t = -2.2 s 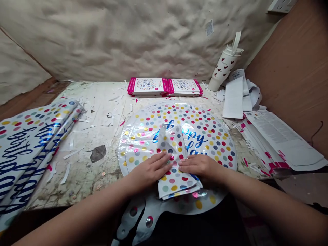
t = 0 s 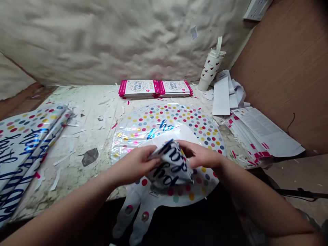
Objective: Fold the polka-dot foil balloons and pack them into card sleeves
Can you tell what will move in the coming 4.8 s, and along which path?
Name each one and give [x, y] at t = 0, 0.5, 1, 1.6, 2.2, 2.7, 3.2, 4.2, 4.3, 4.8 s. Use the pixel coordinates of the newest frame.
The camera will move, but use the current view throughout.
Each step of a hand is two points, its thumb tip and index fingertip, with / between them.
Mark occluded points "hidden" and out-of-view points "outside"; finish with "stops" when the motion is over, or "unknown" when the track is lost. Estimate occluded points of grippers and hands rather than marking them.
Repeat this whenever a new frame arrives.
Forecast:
polka-dot foil balloon: [171, 166] [179, 165] [201, 135] [202, 137] [200, 141] [203, 140] [202, 144] [206, 150] stops
white and pink card sleeve: [177, 140] [170, 144] [173, 153] [169, 157] [169, 161] [168, 160] [168, 165] stops
left hand: [162, 163]/[161, 164] [171, 159]/[164, 159] [171, 152]/[177, 151] [183, 143]/[184, 144] [185, 151]/[192, 149] [185, 150]/[191, 149] [187, 158]/[192, 158] [192, 163]/[190, 161] [192, 162]/[191, 161] [194, 168]/[193, 162]
right hand: [177, 164]/[167, 146] [186, 160]/[180, 157] [203, 133]/[204, 129] [203, 137]/[203, 135] [199, 138]/[198, 134] [204, 138]/[201, 132] [200, 139]/[199, 134] [206, 148]/[203, 142] [206, 148]/[204, 143] [204, 144]/[199, 140]

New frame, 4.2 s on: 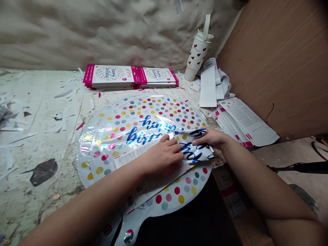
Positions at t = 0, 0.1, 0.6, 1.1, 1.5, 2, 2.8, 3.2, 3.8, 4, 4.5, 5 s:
polka-dot foil balloon: [195, 147] [196, 147] [195, 146] [194, 143] [194, 144] [192, 144] [186, 140] [188, 144] [177, 143] [173, 143] [157, 141] hidden
white and pink card sleeve: [152, 174] [152, 173] [152, 174] [152, 173] [152, 173] [151, 174] [153, 179] [154, 192] [150, 177] [149, 145] [162, 132] [160, 169]
left hand: [180, 163]/[178, 160] [180, 163]/[179, 161] [182, 169]/[181, 162] [183, 169]/[189, 163] [186, 169]/[193, 164] [186, 168]/[189, 165] [174, 153]/[173, 155] [178, 148]/[175, 155] [168, 143]/[168, 149] [154, 139]/[157, 139] [149, 159]/[126, 120] [145, 162]/[144, 177]
right hand: [194, 145]/[191, 138] [195, 145]/[192, 140] [192, 141]/[187, 136] [192, 142]/[187, 134] [192, 140]/[191, 135] [192, 141]/[190, 136] [182, 141]/[181, 138] [175, 141]/[181, 140] [169, 144]/[169, 142] [175, 129]/[171, 110] [167, 155]/[164, 134] [159, 145]/[154, 147]

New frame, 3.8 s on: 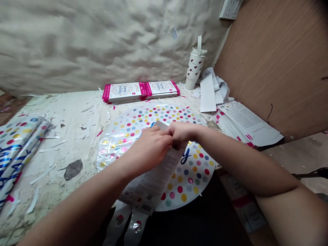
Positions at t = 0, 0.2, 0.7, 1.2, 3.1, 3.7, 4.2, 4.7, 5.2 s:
polka-dot foil balloon: [176, 143] [171, 142] [157, 139] hidden hidden hidden hidden hidden hidden
white and pink card sleeve: [154, 171] [152, 143] [163, 133] [165, 166] [165, 152] [180, 162] [164, 138] [152, 150] [153, 146]
left hand: [168, 143]/[168, 148] [154, 137]/[157, 138] [151, 152]/[134, 124] [150, 160]/[150, 172] [149, 154]/[155, 165] [164, 159]/[169, 175] [156, 163]/[152, 147] [146, 183]/[156, 174] [136, 175]/[145, 168]
right hand: [169, 144]/[169, 143] [171, 130]/[168, 115] [165, 150]/[163, 134] [162, 146]/[158, 148] [206, 153]/[201, 149] [182, 147]/[178, 150] [182, 156]/[170, 143] [170, 173]/[163, 171] [168, 166]/[157, 161]

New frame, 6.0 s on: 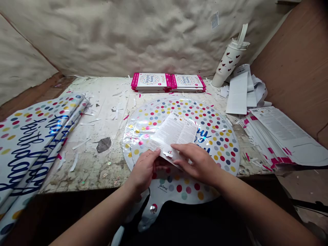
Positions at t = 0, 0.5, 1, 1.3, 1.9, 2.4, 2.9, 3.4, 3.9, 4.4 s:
polka-dot foil balloon: [195, 142] [195, 142] [195, 142] [195, 142] [180, 140] [184, 142] [185, 143] [182, 141] [181, 138] [184, 142]
white and pink card sleeve: [173, 138] [187, 146] [193, 145] [198, 81] [189, 80] stops
left hand: [164, 149]/[169, 156] [176, 147]/[178, 156] [176, 136]/[183, 144] [178, 143]/[183, 146] [183, 184]/[189, 179] [184, 193]/[186, 198] [143, 157]/[151, 151] [145, 174]/[165, 170] [145, 162]/[159, 154] [140, 146]/[148, 144]
right hand: [175, 162]/[170, 151] [203, 166]/[197, 154] [221, 158]/[216, 145] [201, 87]/[197, 91] [196, 144]/[191, 131] [219, 184]/[205, 179] [211, 166]/[197, 161] [209, 132]/[207, 124] [232, 161]/[220, 144] [233, 153]/[224, 151]

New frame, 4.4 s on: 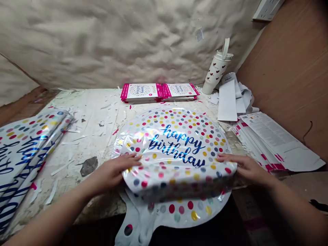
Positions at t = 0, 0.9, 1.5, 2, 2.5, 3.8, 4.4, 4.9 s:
polka-dot foil balloon: [178, 156] [172, 135] [175, 140] [175, 140] [147, 132] [172, 118] [162, 158] [182, 141]
left hand: [130, 165]/[139, 161] [158, 164]/[159, 148] [168, 162]/[166, 144] [183, 164]/[173, 143] [182, 170]/[179, 151] [130, 158]/[133, 151] [154, 165]/[160, 160] [185, 159]/[186, 157]
right hand: [229, 164]/[219, 161] [180, 128]/[185, 119] [231, 153]/[224, 143] [213, 157]/[213, 143] [147, 153]/[148, 134] [189, 144]/[182, 138] [171, 190]/[163, 174] [212, 129]/[204, 131]

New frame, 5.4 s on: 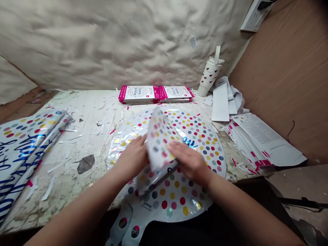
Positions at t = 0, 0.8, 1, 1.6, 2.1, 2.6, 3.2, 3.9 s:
polka-dot foil balloon: [160, 150] [155, 151] [155, 162] [161, 161] [153, 160] [154, 160] [164, 180] [160, 153]
left hand: [156, 153]/[157, 145] [145, 194]/[150, 193] [169, 185]/[173, 188] [153, 168]/[159, 151] [167, 194]/[166, 169] [163, 187]/[162, 164] [151, 186]/[171, 183] [153, 154]/[148, 160]
right hand: [177, 160]/[167, 150] [170, 181]/[158, 169] [177, 173]/[167, 172] [184, 151]/[189, 162] [180, 150]/[182, 148] [183, 172]/[174, 164] [179, 179]/[165, 176] [166, 148]/[164, 144]

